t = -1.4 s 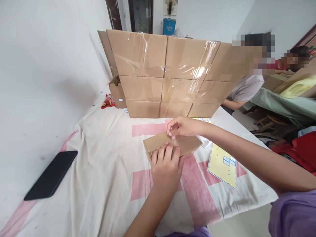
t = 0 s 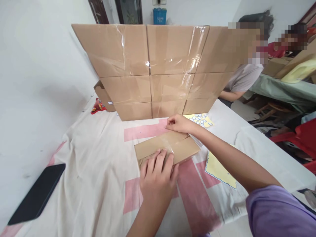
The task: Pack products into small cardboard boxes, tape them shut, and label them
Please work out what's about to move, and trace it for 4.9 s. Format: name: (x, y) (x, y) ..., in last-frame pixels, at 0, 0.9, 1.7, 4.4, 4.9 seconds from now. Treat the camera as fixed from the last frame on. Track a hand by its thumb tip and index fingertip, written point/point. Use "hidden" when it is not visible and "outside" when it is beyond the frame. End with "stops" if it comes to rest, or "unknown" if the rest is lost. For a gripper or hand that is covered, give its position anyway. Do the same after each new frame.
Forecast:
small cardboard box: (165, 150) (166, 148) (156, 153) (156, 157) (161, 156)
small blue-edged label sticker: hidden (205, 116) (194, 133) (177, 166) (178, 164)
left hand: (173, 162)/(173, 155) (167, 162)/(171, 150) (153, 166)/(157, 157) unknown
right hand: (166, 128)/(172, 129) (204, 118)/(203, 118) (196, 132)/(197, 131) (178, 169)/(170, 155) (176, 160)/(172, 155)

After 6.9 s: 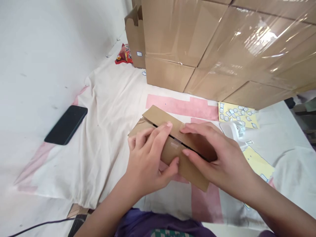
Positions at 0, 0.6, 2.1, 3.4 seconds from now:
small cardboard box: (173, 146) (173, 142) (177, 135) (175, 142)
left hand: (174, 155)/(170, 125) (175, 153)/(170, 134) (175, 156)/(168, 138) (172, 155)/(172, 151)
right hand: (189, 149)/(183, 130) (185, 142)/(177, 143) (173, 155)/(170, 152) (187, 182)/(208, 143)

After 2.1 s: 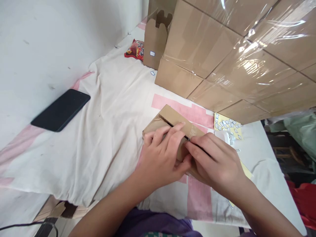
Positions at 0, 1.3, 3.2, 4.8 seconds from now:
small cardboard box: (178, 137) (173, 143) (280, 128) (280, 128)
small cardboard box: (156, 41) (156, 41) (156, 41) (187, 167)
red snack packet: (135, 50) (135, 50) (135, 50) outside
left hand: (188, 154)/(184, 137) (187, 153)/(183, 150) (128, 114)/(128, 110) (196, 227)/outside
right hand: (188, 153)/(185, 150) (191, 180)/(217, 145) (227, 106)/(240, 89) (263, 187)/(248, 195)

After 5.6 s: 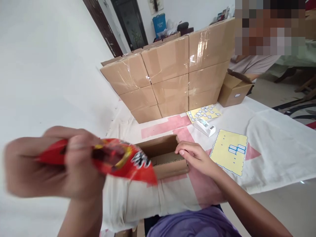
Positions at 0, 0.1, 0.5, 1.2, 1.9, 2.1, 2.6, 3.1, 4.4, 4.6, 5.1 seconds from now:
red snack packet: (169, 163) (169, 160) (170, 148) (159, 159) stops
right hand: (179, 151)/(176, 157) (180, 150)/(177, 156) (181, 151)/(178, 156) (178, 168)/(172, 155) (176, 156)/(168, 151) (186, 148)/(180, 141) (206, 127)/(211, 127) (207, 125)/(211, 124) (209, 131)/(217, 136) stops

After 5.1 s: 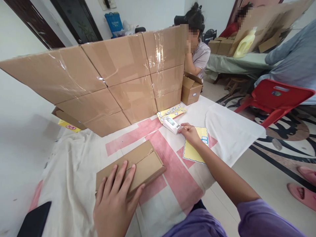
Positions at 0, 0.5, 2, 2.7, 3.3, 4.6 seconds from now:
small cardboard box: (131, 171) (130, 170) (110, 186) (105, 185) (117, 181) (125, 171)
strip of clear tape: (181, 127) (180, 126) (110, 155) (107, 163) (119, 163) (131, 160)
left hand: (138, 182)/(134, 165) (138, 181)/(133, 164) (120, 171)/(120, 160) (93, 160)/(104, 159) (112, 163)/(113, 175) (125, 154)/(127, 155)
right hand: (180, 129)/(186, 135) (179, 129)/(188, 133) (116, 152)/(119, 161) (114, 165)/(114, 171) (121, 158)/(126, 163) (135, 162)/(140, 171)

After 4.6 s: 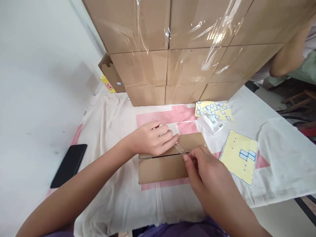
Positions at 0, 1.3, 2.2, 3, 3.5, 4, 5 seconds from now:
strip of clear tape: (180, 149) (178, 147) (176, 149) (177, 151) (175, 153) (177, 150) (179, 148)
left hand: (170, 139)/(172, 140) (174, 141)/(169, 148) (172, 140)/(165, 144) (172, 138)/(166, 143) (164, 138)/(164, 144) (159, 121)/(161, 125) (176, 138)/(179, 136)
right hand: (187, 155)/(192, 168) (184, 142)/(181, 129) (185, 143)/(181, 130) (179, 158)/(182, 131) (178, 159)/(181, 133) (177, 159)/(181, 134) (178, 161)/(182, 136)

